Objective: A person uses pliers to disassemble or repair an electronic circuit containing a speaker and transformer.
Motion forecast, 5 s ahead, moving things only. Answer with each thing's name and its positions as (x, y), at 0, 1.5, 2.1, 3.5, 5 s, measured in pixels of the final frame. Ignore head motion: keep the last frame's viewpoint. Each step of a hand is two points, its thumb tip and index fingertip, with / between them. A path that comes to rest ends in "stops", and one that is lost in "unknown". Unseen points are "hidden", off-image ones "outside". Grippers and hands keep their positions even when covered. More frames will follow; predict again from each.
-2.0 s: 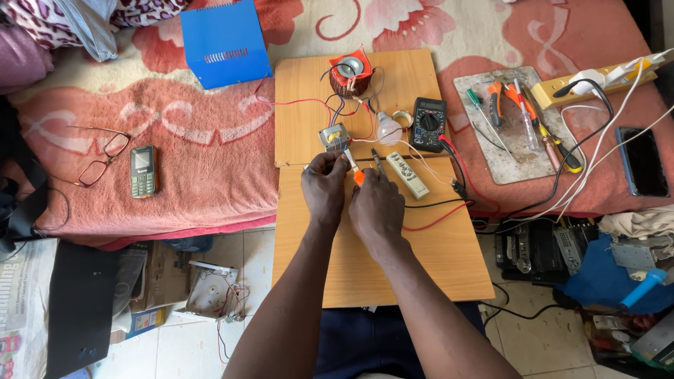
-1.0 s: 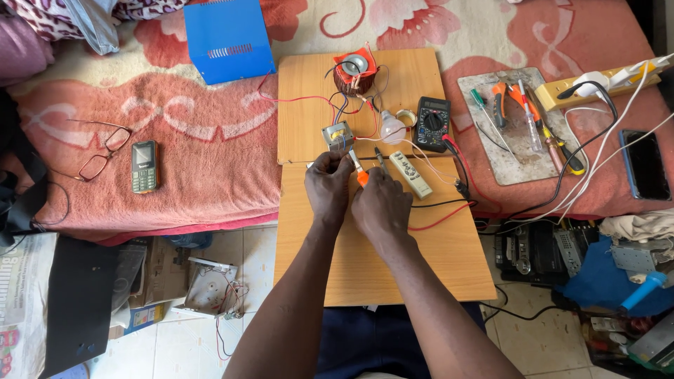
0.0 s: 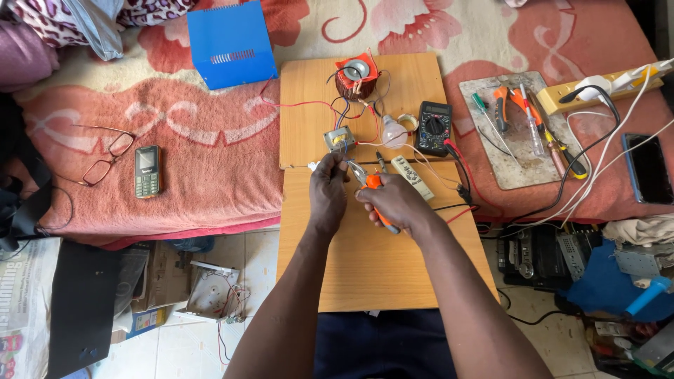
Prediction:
orange-handled long-nose pliers: (373, 183) (371, 158) (367, 181) (364, 180) (375, 176)
right hand: (362, 197)/(362, 195) (359, 178)/(360, 157) (364, 191)/(376, 181) (364, 193)/(370, 182) (370, 184)/(380, 176)

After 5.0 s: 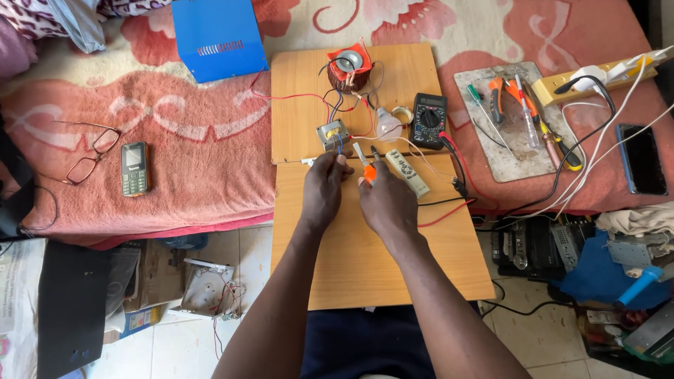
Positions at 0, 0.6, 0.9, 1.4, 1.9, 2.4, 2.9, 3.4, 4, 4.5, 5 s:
orange-handled long-nose pliers: (370, 171) (360, 175) (358, 175) (359, 176) (359, 176) (361, 177) (366, 179) (371, 161) (368, 151) (382, 150) (365, 183)
left hand: (342, 156)/(352, 155) (336, 153)/(342, 157) (335, 153)/(341, 158) (338, 155)/(343, 160) (339, 157)/(343, 161) (355, 155)/(349, 166) (360, 166)/(331, 180) (344, 160)/(352, 171) (354, 171)/(358, 158) (346, 161)/(350, 167) (345, 158)/(346, 159)
right hand: (364, 179)/(375, 170) (356, 186)/(367, 173) (353, 186)/(363, 175) (354, 186)/(362, 176) (357, 187)/(364, 176) (360, 189)/(363, 180) (371, 190)/(370, 178) (365, 172)/(372, 159) (355, 160)/(361, 146) (367, 161)/(371, 148) (354, 195)/(372, 180)

